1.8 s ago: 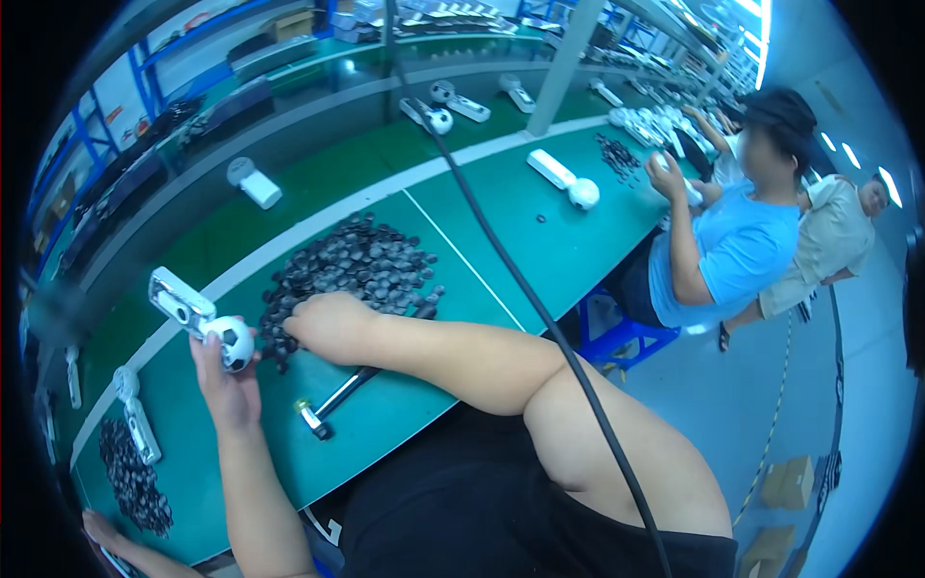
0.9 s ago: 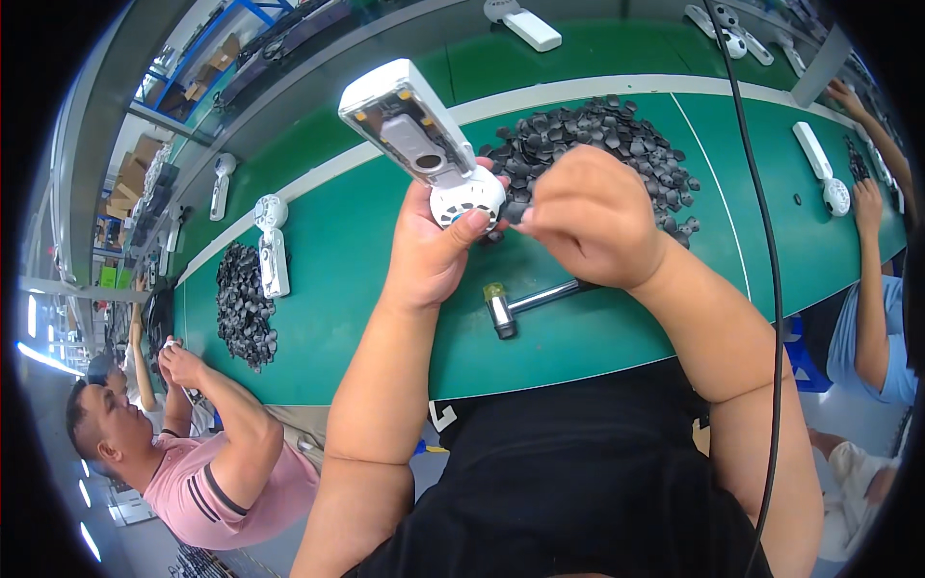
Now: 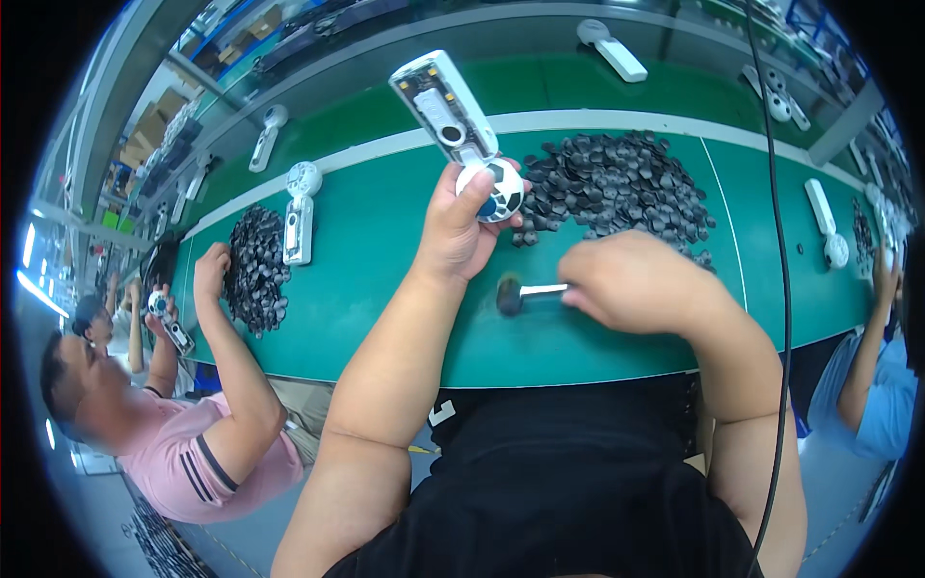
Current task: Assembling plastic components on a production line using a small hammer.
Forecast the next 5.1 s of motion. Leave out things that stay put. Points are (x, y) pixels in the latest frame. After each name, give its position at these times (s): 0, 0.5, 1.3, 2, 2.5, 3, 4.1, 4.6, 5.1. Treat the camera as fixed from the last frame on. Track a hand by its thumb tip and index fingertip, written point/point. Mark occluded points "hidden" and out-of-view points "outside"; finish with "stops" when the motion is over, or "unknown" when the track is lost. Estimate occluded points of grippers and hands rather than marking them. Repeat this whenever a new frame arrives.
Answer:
small hammer with yellow and black head: (552, 290) (644, 216) (578, 307) (578, 307) (578, 307) (578, 307) (555, 270) (561, 290) (561, 290)
white handheld fan with soccer-ball head: (460, 137) (488, 156) (471, 138) (576, 166) (585, 212) (576, 166) (488, 126) (592, 182) (599, 52)
small black pentagon piece: (531, 211) (510, 203) (499, 183) hidden hidden hidden hidden hidden hidden
left hand: (472, 161)/(497, 151) (425, 164)/(511, 158) (440, 150)/(490, 148) (566, 227)/(551, 192) (587, 268)/(572, 220) (567, 225)/(552, 193) (515, 180)/(474, 145) (568, 241)/(556, 193) (533, 182)/(521, 163)
right hand: (578, 302)/(586, 277) (591, 262)/(590, 246) (537, 239)/(540, 233) (570, 210)/(565, 200) (580, 231)/(579, 220) (569, 260)/(589, 234) (564, 283)/(577, 276) (633, 143)/(617, 117) (600, 74)/(602, 42)

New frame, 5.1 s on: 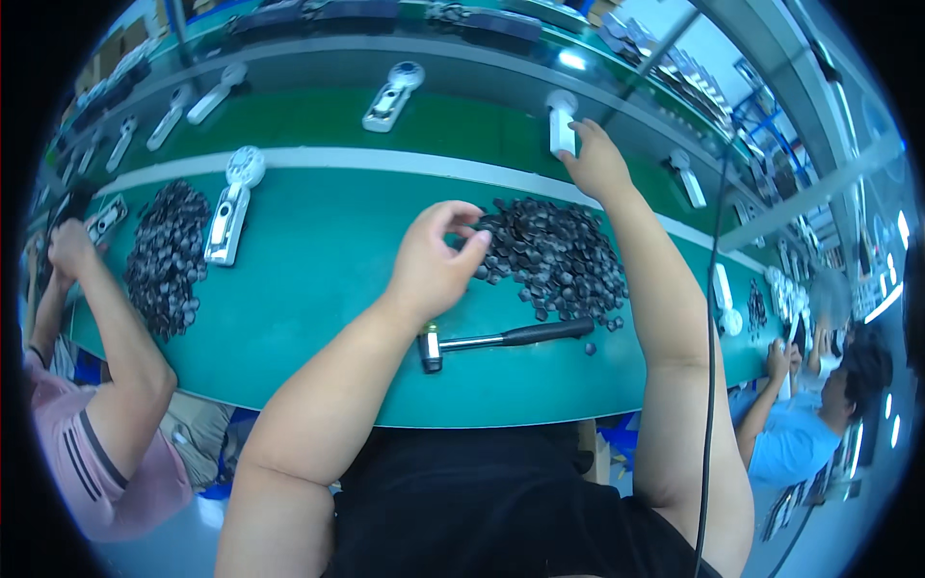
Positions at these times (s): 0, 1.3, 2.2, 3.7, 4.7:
small hammer with yellow and black head: (499, 340) (499, 340) (499, 340) (480, 320) (499, 352)
white handheld fan with soccer-ball head: (561, 124) (679, 212) stops
white handheld fan with soccer-ball head: (393, 97) (435, 256) (468, 261) (423, 264) (438, 275)
small black pentagon piece: hidden hidden (523, 252) (415, 181) hidden
left hand: (483, 235)/(475, 214) (408, 167)/(452, 191) (481, 223)/(467, 200) (405, 176)/(436, 181) (437, 177)/(449, 200)
right hand: (559, 147)/(571, 118) (471, 291)/(468, 271) (528, 261)/(527, 258) (504, 327)/(511, 319) (510, 345)/(512, 336)

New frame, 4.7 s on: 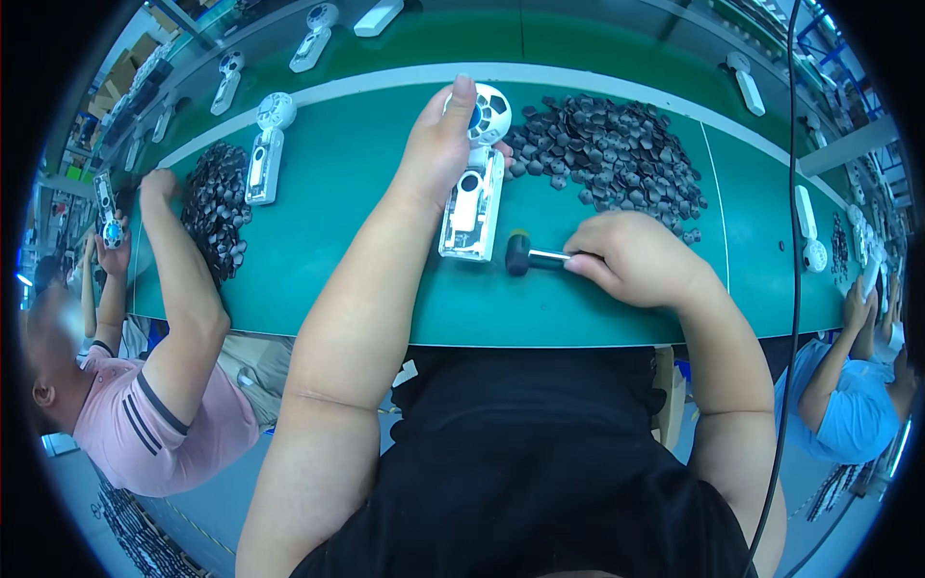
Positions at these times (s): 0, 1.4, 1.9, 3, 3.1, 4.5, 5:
small hammer with yellow and black head: (558, 260) (573, 264) (573, 264) (573, 264) (573, 264) (634, 148) (600, 271)
white handheld fan with soccer-ball head: (476, 173) (489, 190) (490, 190) (497, 220) (497, 220) (496, 206) (519, 166)
small black pentagon piece: hidden hidden (593, 202) (561, 176) (560, 176) (530, 152) hidden
left hand: (463, 74)/(489, 102) (546, 163)/(519, 120) (549, 163)/(519, 121) (565, 210)/(551, 151) (565, 211)/(553, 152) (553, 183)/(537, 132) (539, 182)/(547, 123)
right hand: (570, 252)/(574, 243) (584, 211)/(589, 201) (604, 198)/(605, 188) (569, 173)/(577, 171) (566, 174)/(575, 174) (622, 198)/(601, 169) (607, 240)/(614, 228)

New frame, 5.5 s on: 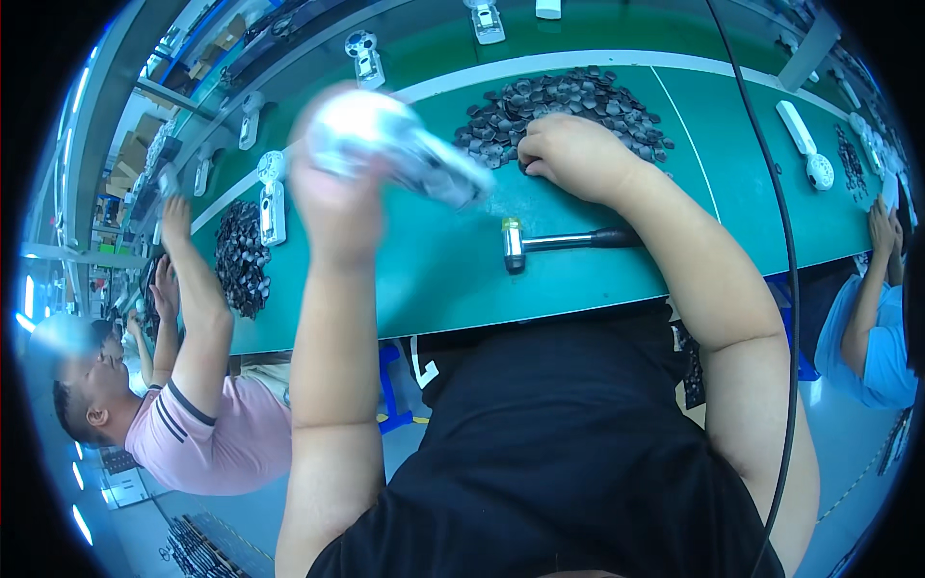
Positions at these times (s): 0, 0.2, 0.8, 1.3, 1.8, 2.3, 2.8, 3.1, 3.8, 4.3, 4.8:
small hammer with yellow and black head: (572, 240) (572, 240) (572, 240) (572, 240) (529, 178) (590, 117) (547, 255) stops
white handheld fan with soccer-ball head: (396, 144) (362, 52) (449, 111) (464, 110) (446, 113) (447, 111) (436, 107) (445, 108) (452, 106) (452, 101) (475, 106)
small black pentagon piece: hidden hidden (511, 141) (490, 137) (470, 134) (465, 135) (471, 137) (478, 143) hidden hidden hidden
left hand: (378, 163)/(375, 104) (332, 104)/(375, 80) (466, 124)/(465, 108) (505, 145)/(478, 109) (451, 121)/(468, 112) (442, 116)/(463, 109) (440, 114)/(448, 102) (454, 118)/(456, 106) (469, 127)/(469, 106) (473, 136)/(478, 108) (504, 161)/(492, 117)
right hand: (535, 173)/(534, 163) (533, 172)/(530, 162) (516, 146)/(520, 143) (508, 162)/(524, 165) (548, 208)/(555, 197) (533, 149)/(529, 140) (552, 190)/(563, 179) (561, 183)/(566, 172) (520, 148)/(505, 139) (533, 152)/(523, 147) (515, 149)/(513, 138)

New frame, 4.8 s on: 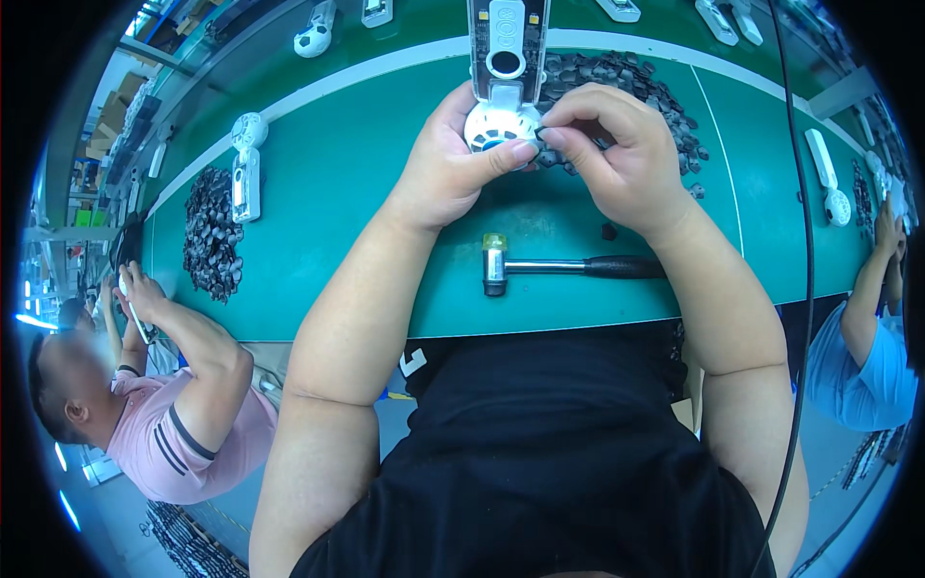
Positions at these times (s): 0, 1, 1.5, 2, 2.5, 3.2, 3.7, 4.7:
small hammer with yellow and black head: (572, 267) (543, 250) (635, 111) (640, 151) (566, 267) stops
white handheld fan with soccer-ball head: (506, 75) (435, 77) (460, 86) (489, 97) (472, 95) (498, 74) (540, 108) (537, 118)
small black pentagon piece: (541, 136) (484, 102) (506, 118) (514, 139) (497, 116) hidden hidden hidden
small black pentagon piece: hidden hidden hidden hidden hidden (607, 195) (530, 140) (519, 139)
left hand: (536, 148)/(522, 91) (487, 108)/(485, 73) (501, 126)/(509, 83) (415, 82)/(519, 91) (424, 71)/(500, 82) (523, 127)/(496, 81) (543, 157)/(526, 100) (542, 154)/(527, 116)
right hand: (552, 136)/(552, 122) (570, 264)/(581, 244) (629, 157)/(628, 135) (586, 186)/(593, 171) (588, 213)/(600, 197) (606, 215)/(612, 206) (547, 150)/(552, 137) (558, 162)/(563, 154)

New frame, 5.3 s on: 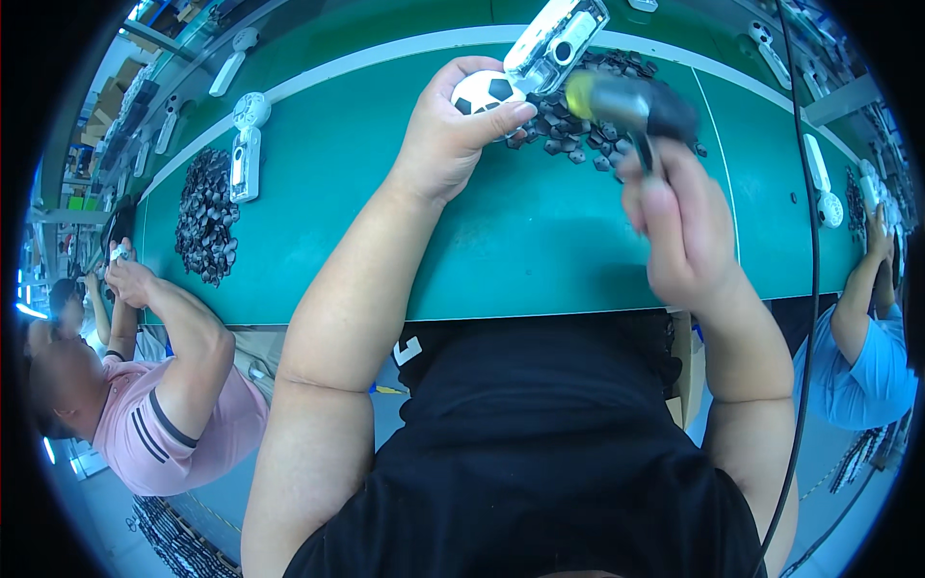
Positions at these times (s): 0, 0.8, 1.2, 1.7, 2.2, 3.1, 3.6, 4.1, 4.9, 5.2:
small hammer with yellow and black head: (640, 137) (652, 88) (621, 136) (562, 241) stops
white handheld fan with soccer-ball head: (532, 64) (515, 81) (500, 53) (672, 102) outside outside hidden hidden hidden hidden
white handheld fan with soccer-ball head: hidden hidden hidden (727, 2) (727, 2) (719, 12) hidden hidden (823, 178) (676, 285)
small black pentagon piece: (500, 90) (507, 102) (484, 75) hidden hidden hidden hidden hidden hidden hidden
left hand: (531, 109)/(505, 72) (538, 124)/(511, 78) (511, 91)/(492, 62) (452, 94)/(500, 94) (480, 82)/(490, 82) (515, 136)/(479, 161) (255, 165)/(369, 167) (160, 330)/(270, 297) outside (583, 175)/(612, 191)
right hand: (624, 192)/(615, 178) (613, 135)/(597, 133) (619, 192)/(615, 190) (635, 110)/(664, 36) outside (730, 42)/(747, 45) (668, 81)/(659, 89) (674, 99)/(669, 107) (858, 212)/(856, 195) (749, 226)/(762, 185)

